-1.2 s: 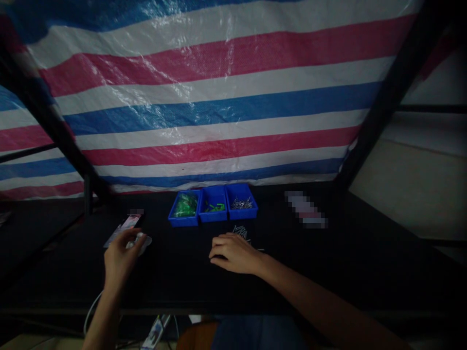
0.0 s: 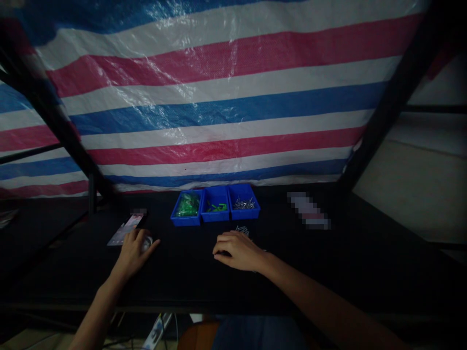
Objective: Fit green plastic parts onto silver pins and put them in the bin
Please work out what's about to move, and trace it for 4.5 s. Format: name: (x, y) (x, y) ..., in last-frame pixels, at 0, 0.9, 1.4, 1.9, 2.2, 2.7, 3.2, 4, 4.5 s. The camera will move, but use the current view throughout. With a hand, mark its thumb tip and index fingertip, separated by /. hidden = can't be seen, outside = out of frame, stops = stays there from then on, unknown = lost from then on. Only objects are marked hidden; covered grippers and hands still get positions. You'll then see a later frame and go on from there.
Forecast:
white oval earbud case: (145, 242) (145, 237) (148, 228) stops
silver pin: hidden hidden hidden (228, 222) (241, 208) (237, 211) (234, 211) (238, 212) (239, 211)
left hand: (158, 242)/(151, 234) (143, 248)/(139, 249) (150, 248)/(142, 241) (230, 229)/(230, 226) (243, 213)/(243, 212) (239, 214)/(239, 212) (234, 210)/(234, 208) (239, 214)/(237, 214) (240, 217)/(236, 213)
right hand: (217, 258)/(216, 257) (217, 258)/(215, 257) (218, 255)/(216, 255) (230, 221)/(227, 220) (244, 206)/(242, 204) (239, 211)/(238, 210) (237, 215)/(236, 213) (237, 214)/(239, 213) (240, 214)/(239, 207)

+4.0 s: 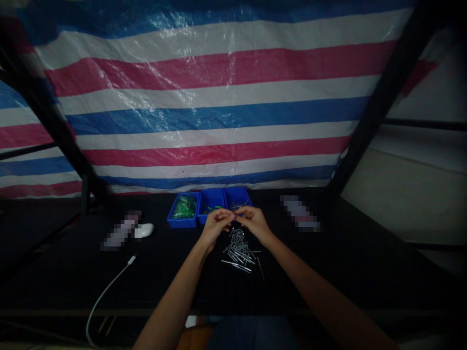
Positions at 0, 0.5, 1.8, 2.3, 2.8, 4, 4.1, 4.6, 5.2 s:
silver pin: (234, 214) (235, 213) (242, 206) (241, 206) hidden hidden hidden hidden hidden
silver pin: hidden hidden hidden hidden hidden hidden (232, 224) (234, 213) (234, 215)
left hand: (235, 216)/(234, 216) (236, 219)/(233, 215) (154, 229)/(146, 227) (139, 236)/(148, 219) (214, 214)/(222, 206) (231, 214)/(234, 212) (230, 214)/(233, 213) (232, 216)/(234, 214) (235, 219)/(236, 217)
right hand: (234, 216)/(235, 215) (236, 216)/(235, 209) (245, 207)/(246, 206) (244, 208)/(245, 208) (239, 227)/(236, 224) (232, 231)/(233, 227) (232, 230)/(231, 227) (238, 216)/(236, 210) (236, 218)/(234, 213)

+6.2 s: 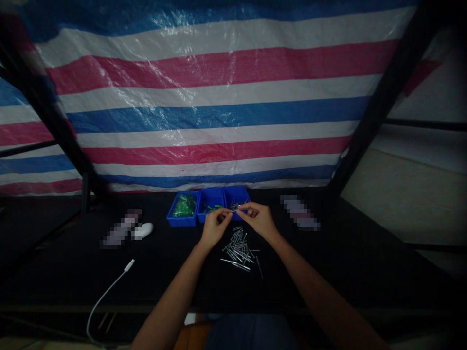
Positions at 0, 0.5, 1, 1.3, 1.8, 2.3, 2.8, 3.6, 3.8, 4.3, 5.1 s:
silver pin: (235, 210) (234, 212) (235, 212) (236, 212) (234, 212) (235, 213) (236, 215) (238, 216) (238, 216) (238, 216) (249, 202)
left hand: (232, 214)/(233, 214) (232, 214)/(232, 213) (233, 214)/(234, 216) (235, 216)/(235, 219) (237, 219)/(236, 221) (239, 219)/(237, 223) (238, 220)/(236, 222) (240, 222)/(238, 219) (240, 220)/(238, 220) (240, 221)/(238, 222) (235, 229)/(239, 226)
right hand: (239, 212)/(238, 210) (240, 213)/(239, 212) (240, 213)/(240, 211) (239, 212)/(238, 209) (237, 214)/(233, 205) (236, 215)/(233, 207) (236, 212)/(234, 212) (238, 210)/(238, 212) (238, 211)/(238, 216) (237, 212)/(237, 217) (250, 202)/(249, 203)

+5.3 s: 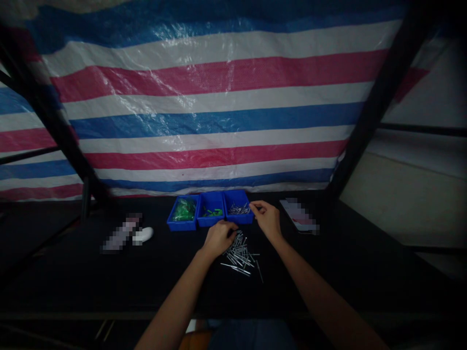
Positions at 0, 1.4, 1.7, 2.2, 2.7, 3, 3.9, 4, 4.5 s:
left hand: (235, 234)/(239, 231) (230, 219)/(236, 212) (230, 218)/(236, 212) (233, 218)/(233, 216) (235, 221)/(235, 218) stops
right hand: (251, 205)/(250, 205) (242, 212)/(240, 212) (236, 219)/(234, 218) (236, 219)/(233, 217) (238, 215)/(235, 212) (237, 216)/(234, 213) (235, 220)/(235, 217) stops

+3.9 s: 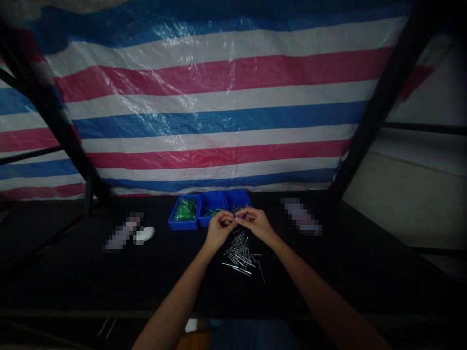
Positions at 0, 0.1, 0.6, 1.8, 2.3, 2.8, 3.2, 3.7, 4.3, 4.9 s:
silver pin: (235, 217) (235, 217) (235, 216) (239, 217) (240, 217) (238, 216) (235, 218) (234, 219) (248, 203) (244, 208)
right hand: (237, 219)/(236, 216) (236, 220)/(236, 217) (236, 220)/(236, 218) (239, 214)/(239, 220) (239, 213)/(239, 219) (239, 215)/(237, 215) (236, 222)/(235, 219) (236, 222)/(235, 220) (251, 206)/(248, 204) (248, 210)/(246, 208)

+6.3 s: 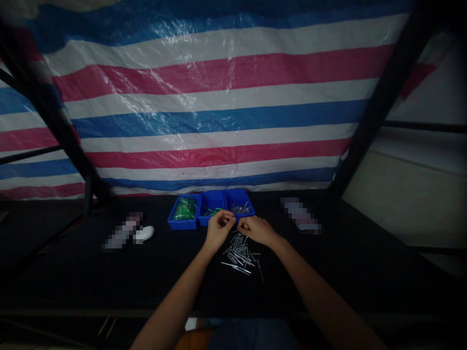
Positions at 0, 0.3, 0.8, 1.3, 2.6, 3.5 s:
silver pin: hidden hidden hidden (265, 259) (246, 198) (239, 207)
left hand: (235, 219)/(234, 217) (236, 219)/(234, 217) (234, 217)/(233, 216) (251, 260)/(251, 229) (259, 222)/(257, 220) (241, 213)/(244, 215)
right hand: (242, 230)/(241, 232) (241, 229)/(240, 230) (249, 247)/(252, 244) (270, 263)/(270, 265) (248, 195)/(246, 197) (239, 204)/(237, 203)

